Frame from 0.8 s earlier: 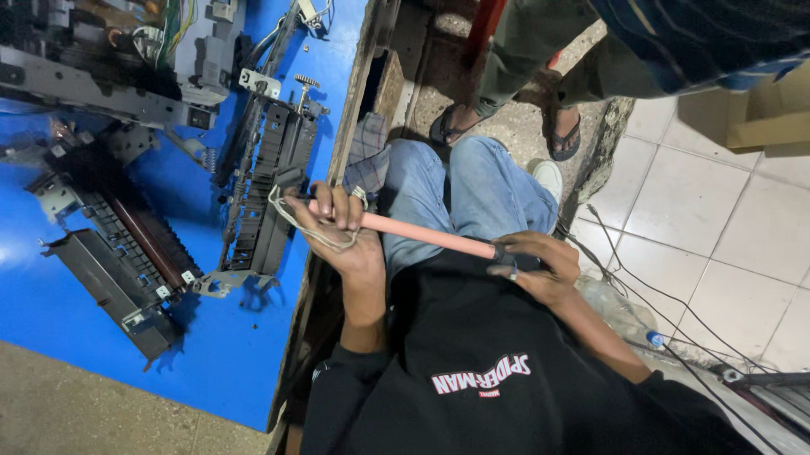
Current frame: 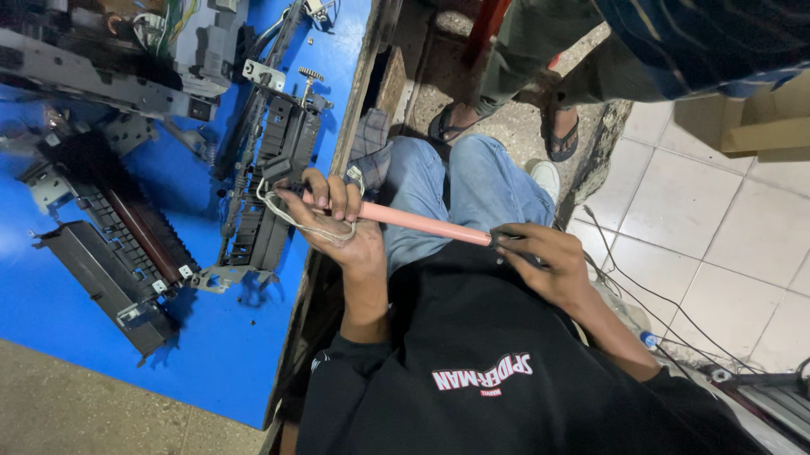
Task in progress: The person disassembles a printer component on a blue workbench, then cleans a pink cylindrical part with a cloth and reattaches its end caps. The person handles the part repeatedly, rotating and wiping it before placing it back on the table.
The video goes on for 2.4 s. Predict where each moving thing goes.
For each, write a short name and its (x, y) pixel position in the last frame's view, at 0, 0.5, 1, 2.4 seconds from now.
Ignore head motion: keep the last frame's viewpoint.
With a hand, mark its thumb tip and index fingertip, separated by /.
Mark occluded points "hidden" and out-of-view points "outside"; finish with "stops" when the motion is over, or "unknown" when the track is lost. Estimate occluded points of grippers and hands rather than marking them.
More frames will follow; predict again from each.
pink cylindrical roller with black end caps and wires: (405, 220) (401, 208) (394, 185) (464, 195)
left hand: (274, 193)/(314, 204) (305, 195)/(324, 162) (358, 207)/(406, 179) (464, 216)/(450, 222)
right hand: (503, 253)/(504, 242) (492, 250)/(491, 240) (488, 241)/(517, 225) (597, 191)/(589, 136)

